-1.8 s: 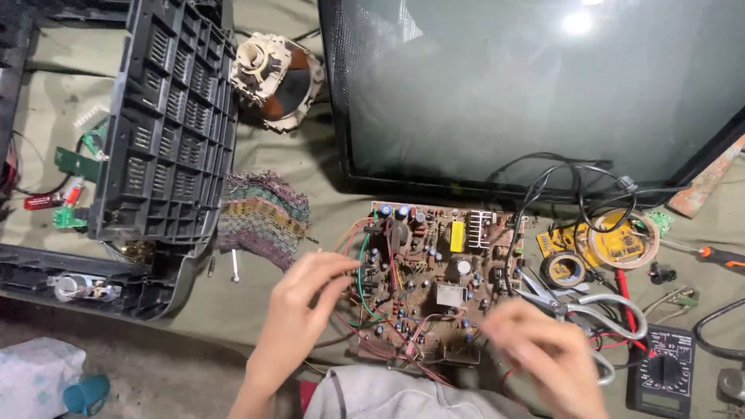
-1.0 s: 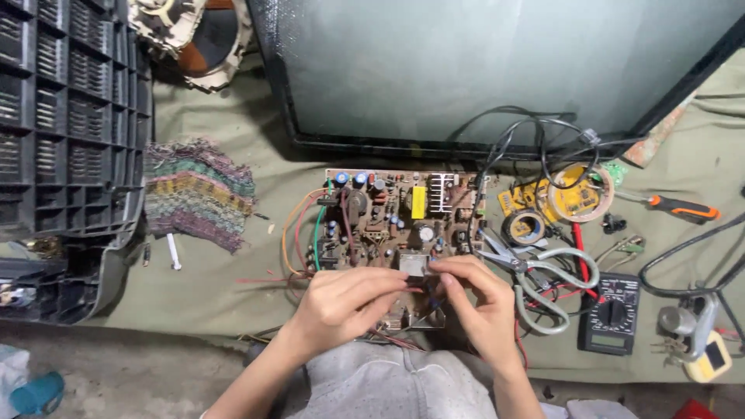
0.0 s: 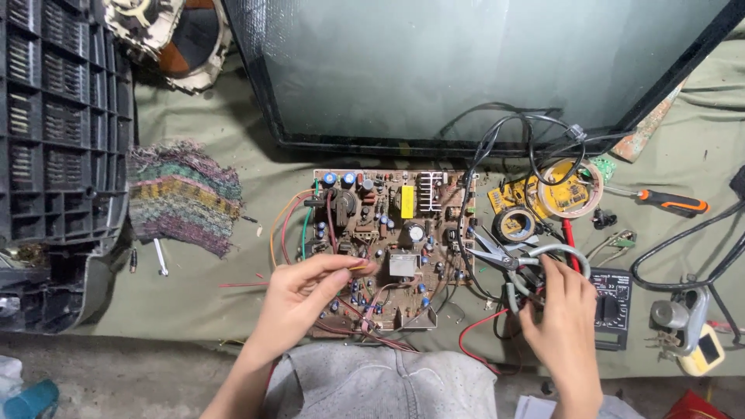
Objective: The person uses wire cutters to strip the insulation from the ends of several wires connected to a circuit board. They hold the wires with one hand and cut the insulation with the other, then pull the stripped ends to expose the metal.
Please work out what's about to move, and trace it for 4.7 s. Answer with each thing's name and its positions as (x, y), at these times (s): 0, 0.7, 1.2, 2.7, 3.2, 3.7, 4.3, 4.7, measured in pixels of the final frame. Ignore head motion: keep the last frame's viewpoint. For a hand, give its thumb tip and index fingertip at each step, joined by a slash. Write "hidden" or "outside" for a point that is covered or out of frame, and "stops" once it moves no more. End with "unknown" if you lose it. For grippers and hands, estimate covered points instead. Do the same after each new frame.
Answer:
grey-handled scissors: (523, 264) (537, 291) (449, 264) (402, 310) (382, 321) (374, 319) stops
thin red and orange wire bunch: (362, 267) (401, 287) hidden (352, 273) (392, 282) stops
left hand: (345, 278)/(363, 263) (388, 312)/(403, 286) (395, 317)/(406, 289) (336, 288)/(347, 275) (378, 300)/(383, 288) (375, 304)/(384, 294) (367, 317)/(389, 291) (373, 315)/(389, 290)
right hand: (530, 305)/(544, 256) (503, 311)/(548, 267) (473, 290)/(477, 262) (424, 325)/(402, 278) (399, 332)/(408, 263) (389, 327)/(396, 263) stops

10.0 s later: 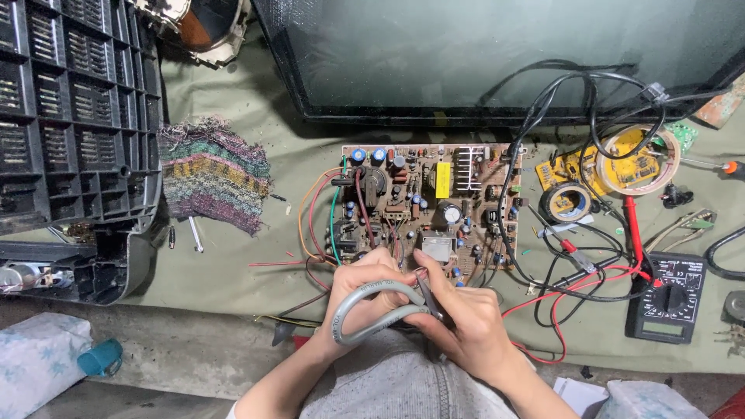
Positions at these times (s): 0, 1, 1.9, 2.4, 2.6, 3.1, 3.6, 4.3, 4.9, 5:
right hand: (407, 318)/(423, 256) (407, 322)/(435, 245) (400, 320)/(425, 256) (404, 314)/(429, 255) (406, 310)/(428, 250) (403, 312)/(441, 245) (403, 311)/(446, 247) (402, 322)/(442, 249) stops

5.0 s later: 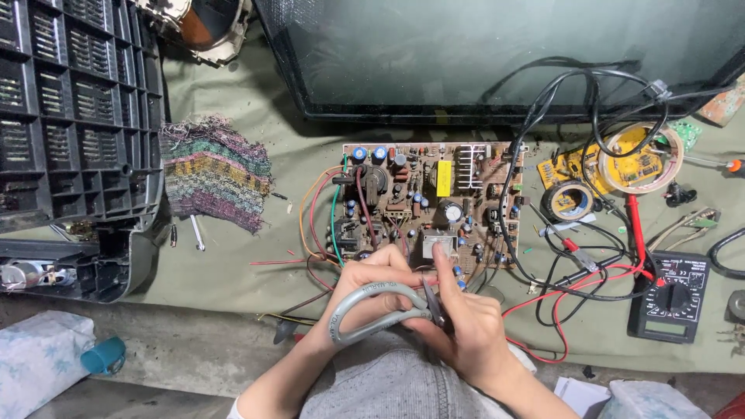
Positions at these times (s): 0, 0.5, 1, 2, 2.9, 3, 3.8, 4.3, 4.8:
right hand: (403, 319)/(440, 250) (401, 314)/(425, 255) (401, 313)/(420, 257) (403, 311)/(425, 252) (408, 308)/(422, 252) (408, 308)/(423, 252) (406, 312)/(434, 245) (403, 323)/(418, 262) (407, 317)/(417, 260)

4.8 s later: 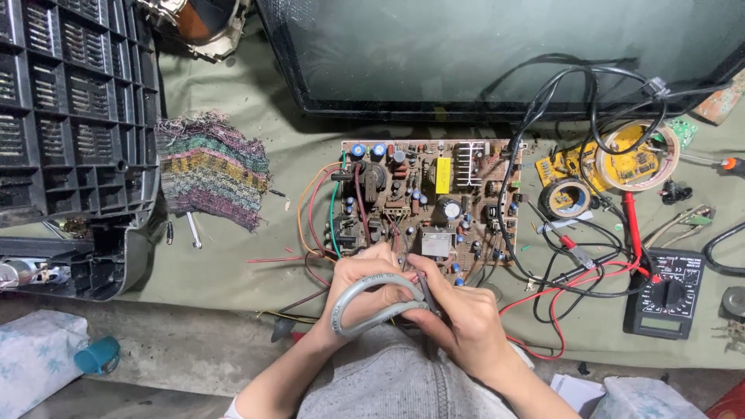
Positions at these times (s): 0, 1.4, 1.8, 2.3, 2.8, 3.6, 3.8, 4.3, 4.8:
grey-handled scissors: (407, 300) (415, 301) (413, 304) (413, 306) (413, 306) (420, 313) (419, 312) (416, 307) (411, 314)
left hand: (413, 297)/(413, 289) (414, 293)/(421, 272) (413, 296)/(419, 275) (411, 297)/(416, 279) (414, 296)/(415, 280) (401, 285)/(409, 280) (401, 285)/(408, 282) (399, 300)/(411, 283) (414, 316)/(409, 290)
right hand: (405, 314)/(416, 257) (407, 314)/(435, 248) (407, 319)/(429, 249) (411, 322)/(428, 255) (421, 322)/(435, 268) (429, 329)/(433, 275) (429, 329)/(433, 280) (428, 322)/(432, 278) (421, 331)/(425, 286)

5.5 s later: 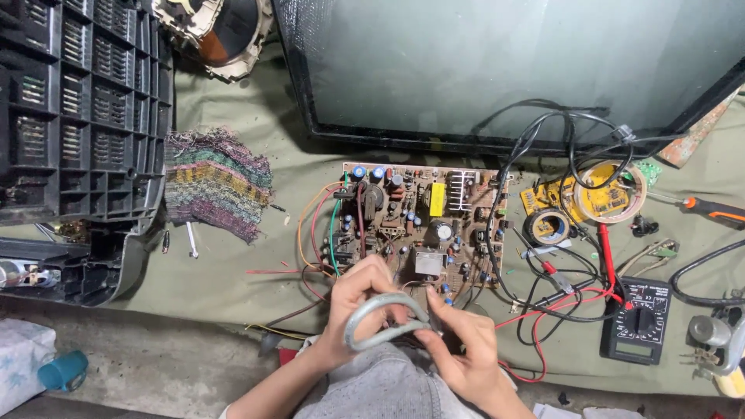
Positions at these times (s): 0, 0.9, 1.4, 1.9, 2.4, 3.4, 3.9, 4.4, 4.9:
thin red and orange wire bunch: (411, 284) (416, 285) (416, 287) (421, 294) (426, 289) (423, 288) (423, 286) (417, 284) (408, 287)
left hand: (405, 303)/(399, 304) (405, 294)/(401, 303) (407, 296)/(408, 297) (406, 300)/(410, 267) (408, 309)/(406, 272) (404, 311)/(401, 283) (405, 311)/(406, 276) (397, 306)/(412, 284) (406, 312)/(395, 276)
right hand: (420, 335)/(431, 298) (418, 352)/(428, 295) (423, 347)/(426, 295) (419, 346)/(432, 279) (421, 339)/(436, 276) (420, 334)/(429, 279) (420, 328)/(430, 276) (416, 319)/(429, 272) (413, 320)/(420, 276)

